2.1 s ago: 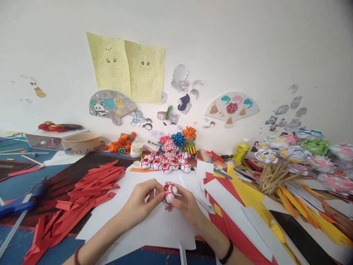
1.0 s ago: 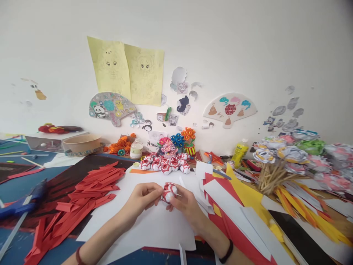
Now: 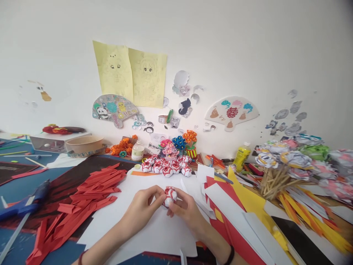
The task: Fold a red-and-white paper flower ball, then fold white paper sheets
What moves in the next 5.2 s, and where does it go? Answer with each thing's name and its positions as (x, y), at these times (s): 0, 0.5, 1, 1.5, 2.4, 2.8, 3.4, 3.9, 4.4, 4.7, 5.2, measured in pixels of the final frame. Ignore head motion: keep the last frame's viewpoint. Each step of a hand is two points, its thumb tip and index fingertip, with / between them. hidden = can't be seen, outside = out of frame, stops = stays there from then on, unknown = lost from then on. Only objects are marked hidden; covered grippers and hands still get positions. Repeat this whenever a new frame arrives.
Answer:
left hand: (167, 193)/(166, 202) (166, 191)/(166, 198) (168, 200)/(167, 206) (169, 205)/(167, 213) (167, 204)/(167, 210) (168, 205)/(168, 210) (168, 209)/(168, 213) (165, 209)/(167, 213) (167, 209)/(166, 214) (166, 209)/(166, 214) (165, 205)/(167, 211)
right hand: (170, 202)/(167, 190) (171, 204)/(169, 185) (170, 208)/(167, 187) stops

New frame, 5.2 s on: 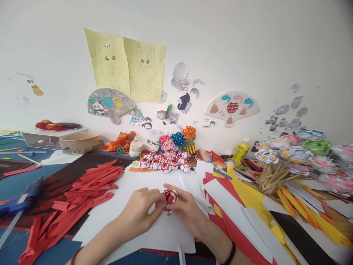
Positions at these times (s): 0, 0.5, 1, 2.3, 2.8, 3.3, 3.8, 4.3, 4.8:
left hand: (163, 202)/(165, 208) (166, 205)/(168, 211) (166, 206)/(168, 213) (164, 200)/(165, 206) (162, 196)/(163, 203) (158, 193)/(160, 199) (158, 192)/(161, 196) (158, 193)/(159, 198) (166, 191)/(163, 200)
right hand: (169, 207)/(164, 185) (170, 208)/(165, 185) (169, 210)/(164, 185) (177, 187)/(167, 180) (175, 191)/(170, 176) (170, 197)/(174, 176) (172, 196)/(176, 177) (171, 196)/(175, 178) (174, 197)/(175, 177)

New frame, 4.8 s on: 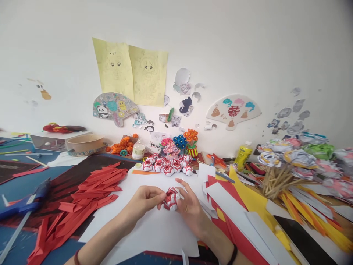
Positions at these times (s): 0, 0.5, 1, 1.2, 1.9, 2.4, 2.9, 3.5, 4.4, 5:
left hand: (170, 193)/(167, 203) (172, 199)/(170, 206) (168, 196)/(167, 205) (169, 197)/(169, 205) (167, 203)/(168, 208) (165, 199)/(168, 203) (165, 196)/(167, 200) (163, 197)/(165, 202) (166, 199)/(168, 203) (160, 204)/(161, 212)
right hand: (178, 199)/(178, 179) (178, 201)/(178, 180) (177, 203)/(177, 180) (179, 197)/(176, 180) (181, 189)/(169, 190) (183, 188)/(172, 184) (177, 194)/(172, 186) (176, 196)/(173, 187) (179, 195)/(169, 188) (175, 200)/(169, 190)

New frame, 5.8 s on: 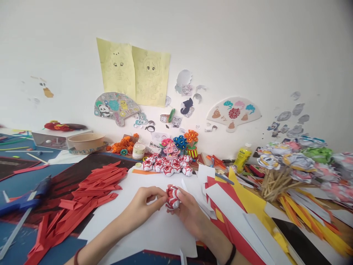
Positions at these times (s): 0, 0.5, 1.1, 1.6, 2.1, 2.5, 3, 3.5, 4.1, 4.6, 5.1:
left hand: (168, 196)/(170, 203) (169, 198)/(170, 206) (170, 200)/(171, 207) (169, 199)/(169, 206) (168, 201)/(170, 208) (167, 195)/(169, 203) (165, 196)/(166, 198) (165, 200)/(168, 203) (159, 198)/(162, 202) (159, 199)/(162, 202) (167, 194)/(168, 202)
right hand: (179, 191)/(169, 189) (180, 192)/(169, 189) (178, 193)/(169, 189) (177, 193)/(167, 190) (177, 194)/(167, 189) (175, 201)/(170, 183) (182, 190)/(168, 199) (183, 189)/(171, 203) (176, 196)/(168, 189) (173, 204)/(168, 188) (177, 196)/(170, 194)

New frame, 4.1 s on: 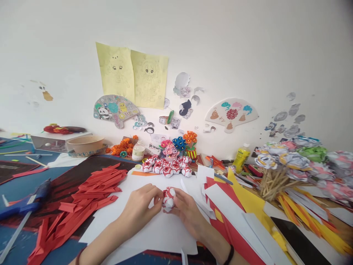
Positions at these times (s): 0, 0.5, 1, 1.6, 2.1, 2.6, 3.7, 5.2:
left hand: (159, 199)/(161, 203) (159, 200)/(161, 203) (166, 195)/(168, 203) (167, 198)/(169, 205) (168, 200)/(168, 206) (167, 201)/(168, 207) (165, 197)/(166, 204) (166, 201)/(166, 205)
right hand: (175, 196)/(167, 190) (172, 204)/(168, 189) (176, 197)/(169, 195) (176, 199)/(168, 195) (175, 200)/(167, 193) (175, 202)/(167, 194) (173, 205)/(170, 183) (181, 189)/(168, 188)

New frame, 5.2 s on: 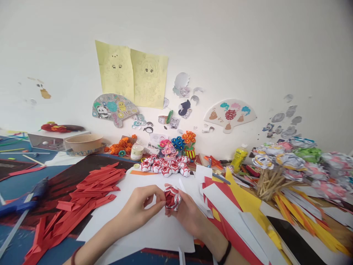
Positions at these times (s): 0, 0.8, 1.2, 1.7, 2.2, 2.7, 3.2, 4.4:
red-and-white paper flower ball: (172, 199) (173, 206) (173, 207) (173, 208) (169, 194) (168, 196) (169, 192) (172, 194)
left hand: (164, 200)/(165, 204) (173, 217)/(173, 193) (173, 214)/(172, 198) (173, 210)/(173, 201) (166, 193)/(165, 187) (167, 194)/(166, 186) (169, 204)/(169, 181) (167, 197)/(167, 196)
right hand: (180, 188)/(167, 187) (181, 187)/(165, 200) (179, 189)/(165, 206) (179, 190)/(164, 207) (180, 202)/(165, 188) (174, 205)/(164, 191) (179, 198)/(167, 185) (172, 205)/(173, 181)

